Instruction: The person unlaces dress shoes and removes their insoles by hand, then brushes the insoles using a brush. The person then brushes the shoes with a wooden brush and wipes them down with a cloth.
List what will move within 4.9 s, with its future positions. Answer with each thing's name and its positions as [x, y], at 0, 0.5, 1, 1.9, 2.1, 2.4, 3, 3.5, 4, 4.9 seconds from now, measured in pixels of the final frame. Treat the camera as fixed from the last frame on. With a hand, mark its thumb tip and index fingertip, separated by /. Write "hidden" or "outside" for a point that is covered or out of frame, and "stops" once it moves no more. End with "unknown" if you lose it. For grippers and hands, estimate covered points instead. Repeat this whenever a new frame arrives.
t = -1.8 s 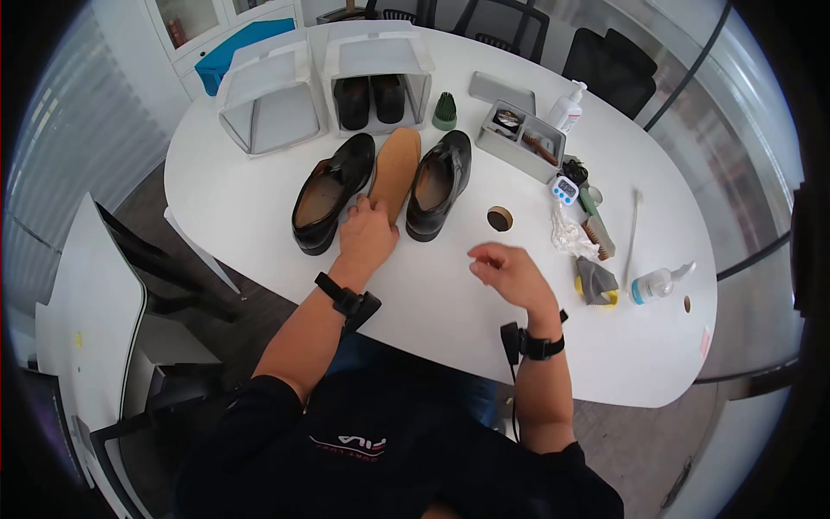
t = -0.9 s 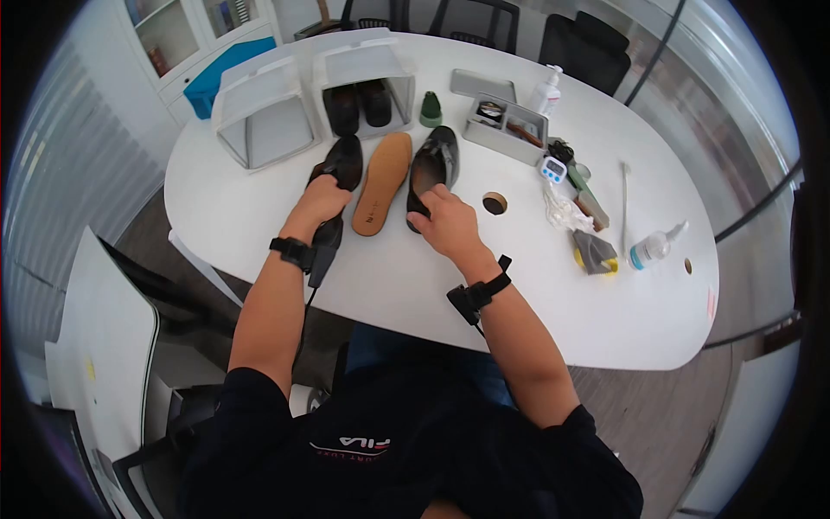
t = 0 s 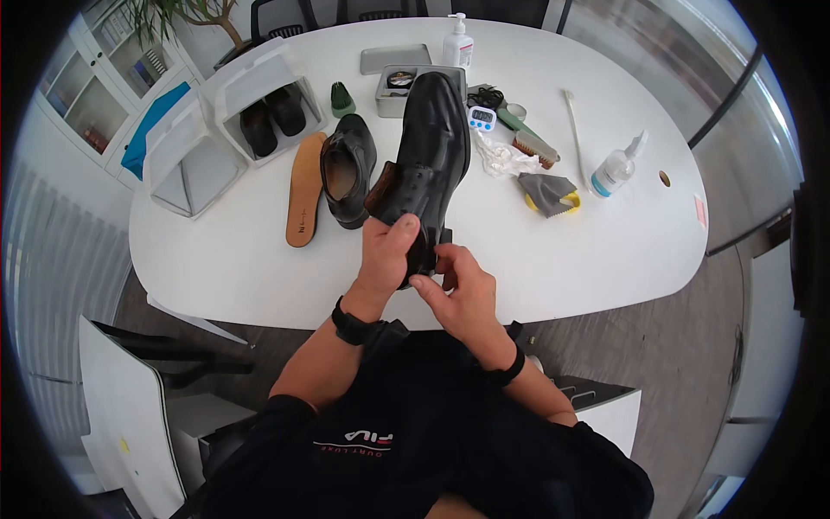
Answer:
black leather dress shoe: [423, 175] [444, 174] [382, 190] [213, 236] [214, 236] [245, 220] [368, 136] [361, 136] [367, 138] [357, 129]
black leather dress shoe: [348, 169] [348, 169] [348, 169] [335, 160] [331, 163] [317, 160] [317, 174] stops
green long-handled brush: [516, 123] [516, 123] [516, 123] [516, 123] [516, 123] [516, 123] [516, 123] [516, 123] [511, 120] [498, 117]
left hand: [408, 215]/[424, 200] [450, 235]/[451, 203] [379, 199]/[380, 184] [214, 274]/[219, 252] [212, 277]/[216, 256] [240, 259]/[248, 233] [351, 146]/[364, 132] [342, 158]/[363, 144] [379, 156]/[378, 142] [355, 144]/[368, 136]
right hand: [417, 279]/[437, 247] [443, 255]/[472, 208] [445, 243]/[446, 235] [335, 223]/[343, 215] [324, 227]/[331, 219] [306, 224]/[309, 215] [428, 212]/[425, 208] [429, 209]/[427, 206] [518, 127]/[520, 126] [496, 101]/[492, 99]

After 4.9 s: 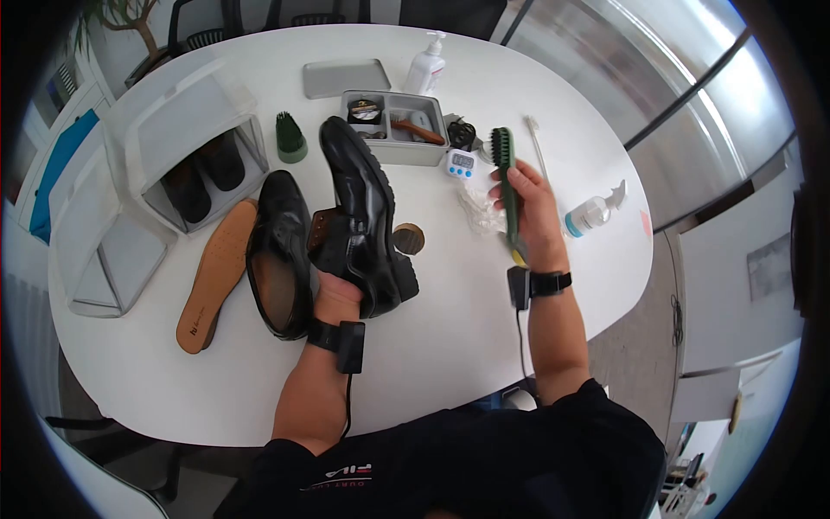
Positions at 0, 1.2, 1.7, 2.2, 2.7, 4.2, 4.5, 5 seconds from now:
black leather dress shoe: [363, 221] [360, 221] [352, 223] [351, 217] [362, 218] [415, 338] [395, 346] [380, 324]
green long-handled brush: [506, 182] [508, 156] [499, 163] [516, 181] stops
wooden round-headed brush: [418, 130] [418, 130] [418, 130] [409, 122] [439, 197] [457, 350] [455, 324] [460, 293]
left hand: [336, 220]/[349, 206] [331, 222]/[345, 206] [327, 231]/[335, 214] [308, 233]/[333, 207] [329, 220]/[344, 204] [430, 347]/[423, 324] [424, 346]/[433, 329] [421, 321]/[415, 305]
right hand: [512, 168]/[500, 159] [508, 163]/[510, 153] [504, 163]/[506, 153] [424, 129]/[421, 127] [465, 229]/[455, 212] [475, 367]/[479, 352] [471, 343]/[473, 325] [468, 314]/[472, 298]

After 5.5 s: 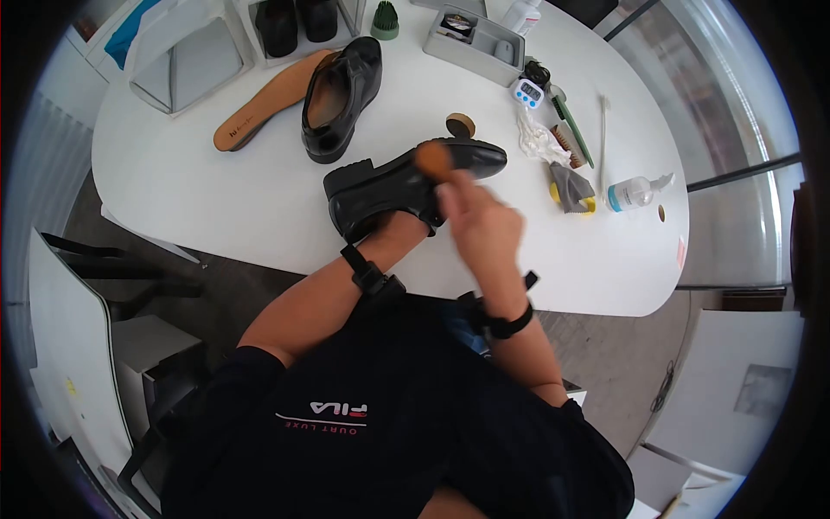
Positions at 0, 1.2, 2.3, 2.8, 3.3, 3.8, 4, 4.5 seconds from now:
black leather dress shoe: [407, 186] hidden [424, 179] [432, 142] [439, 153] [446, 143] [437, 161] [441, 159]
wooden round-headed brush: [438, 166] [335, 212] [455, 180] [476, 188] [466, 202] [475, 195] [515, 177] [487, 187]
right hand: [446, 189]/[456, 175] [351, 230]/[366, 224] [467, 207]/[468, 201] [501, 224]/[513, 210] [497, 246]/[504, 230] [513, 232]/[525, 219] [534, 217]/[549, 206] [519, 231]/[536, 217]

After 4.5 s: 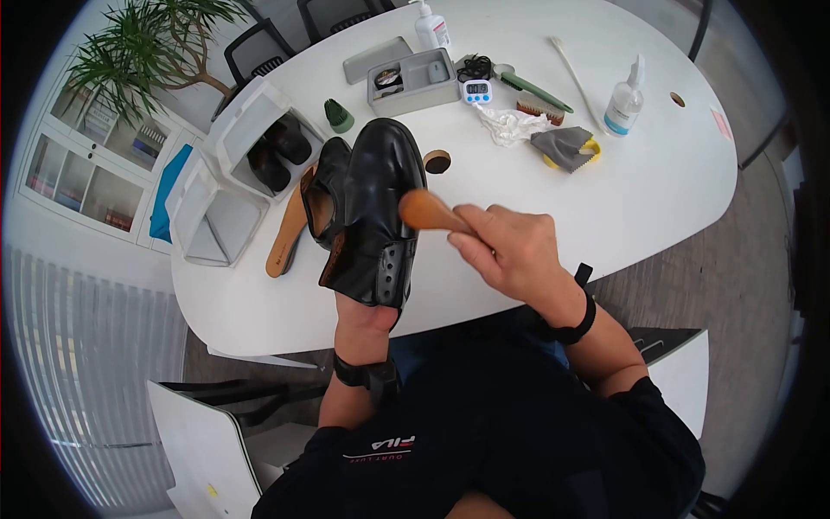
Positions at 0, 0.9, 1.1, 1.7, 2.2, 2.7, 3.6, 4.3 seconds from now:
black leather dress shoe: [379, 218] [387, 224] [394, 228] [406, 229] [391, 211] [374, 215] [409, 233] [394, 233]
wooden round-headed brush: [432, 214] [432, 192] [426, 201] [399, 252] [415, 254] [421, 245] [453, 185] [442, 234]
left hand: [360, 242]/[377, 221] [377, 248]/[378, 229] [386, 250]/[386, 227] [413, 251]/[401, 229] [416, 252]/[400, 231] [385, 236]/[366, 212] [379, 243]/[395, 235] [362, 250]/[381, 240]
right hand: [455, 238]/[463, 217] [447, 222]/[459, 201] [445, 229]/[455, 213] [420, 272]/[432, 258] [437, 275]/[449, 269] [444, 261]/[461, 255] [461, 218]/[467, 203] [444, 260]/[449, 242]

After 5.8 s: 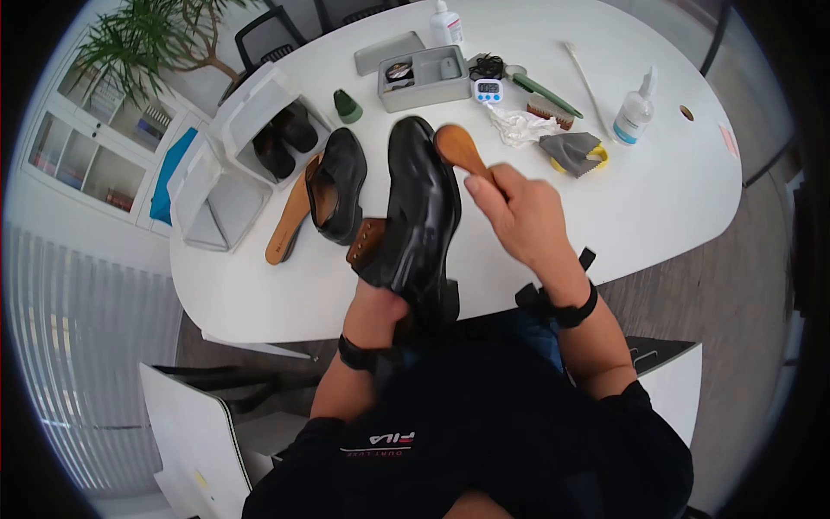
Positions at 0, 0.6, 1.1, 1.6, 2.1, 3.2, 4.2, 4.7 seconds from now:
black leather dress shoe: [416, 223] [395, 201] [370, 193] [424, 197] [432, 200] [432, 198] [439, 207] [429, 160]
wooden round-headed brush: [463, 153] [404, 258] [425, 214] [446, 246] [444, 270] [465, 270] [425, 120] [541, 161]
left hand: [391, 232]/[407, 220] [351, 206]/[379, 192] [327, 203]/[355, 165] [393, 178]/[411, 172] [409, 191]/[431, 188] [412, 196]/[428, 181] [416, 195]/[437, 188] [444, 182]/[447, 158]
right hand: [470, 181]/[488, 189] [417, 284]/[446, 275] [429, 246]/[458, 251] [460, 265]/[483, 259] [459, 283]/[482, 274] [477, 278]/[497, 266] [431, 130]/[457, 132] [546, 186]/[538, 192]

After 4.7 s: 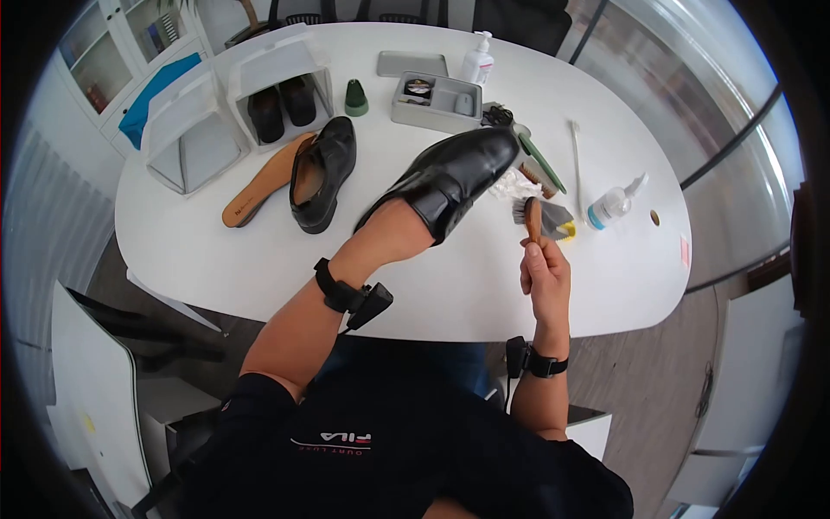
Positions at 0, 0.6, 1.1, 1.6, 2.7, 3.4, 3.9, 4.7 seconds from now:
black leather dress shoe: [438, 184] [420, 225] [418, 242] [410, 254] [404, 253] [410, 245] [413, 237] [392, 228]
wooden round-headed brush: [533, 222] [464, 243] [489, 228] [448, 218] [429, 219] [458, 235] [474, 231] [420, 243]
left hand: [445, 209]/[454, 189] [443, 257]/[441, 250] [436, 281]/[437, 277] [445, 261]/[442, 237] [434, 270]/[431, 249] [448, 252]/[448, 242] [442, 241]/[441, 222] [472, 233]/[470, 221]
right hand: [531, 244]/[519, 247] [466, 264]/[471, 254] [492, 245]/[501, 228] [453, 240]/[458, 214] [437, 242]/[441, 216] [465, 257]/[474, 236] [469, 258]/[478, 236] [427, 282]/[427, 246]

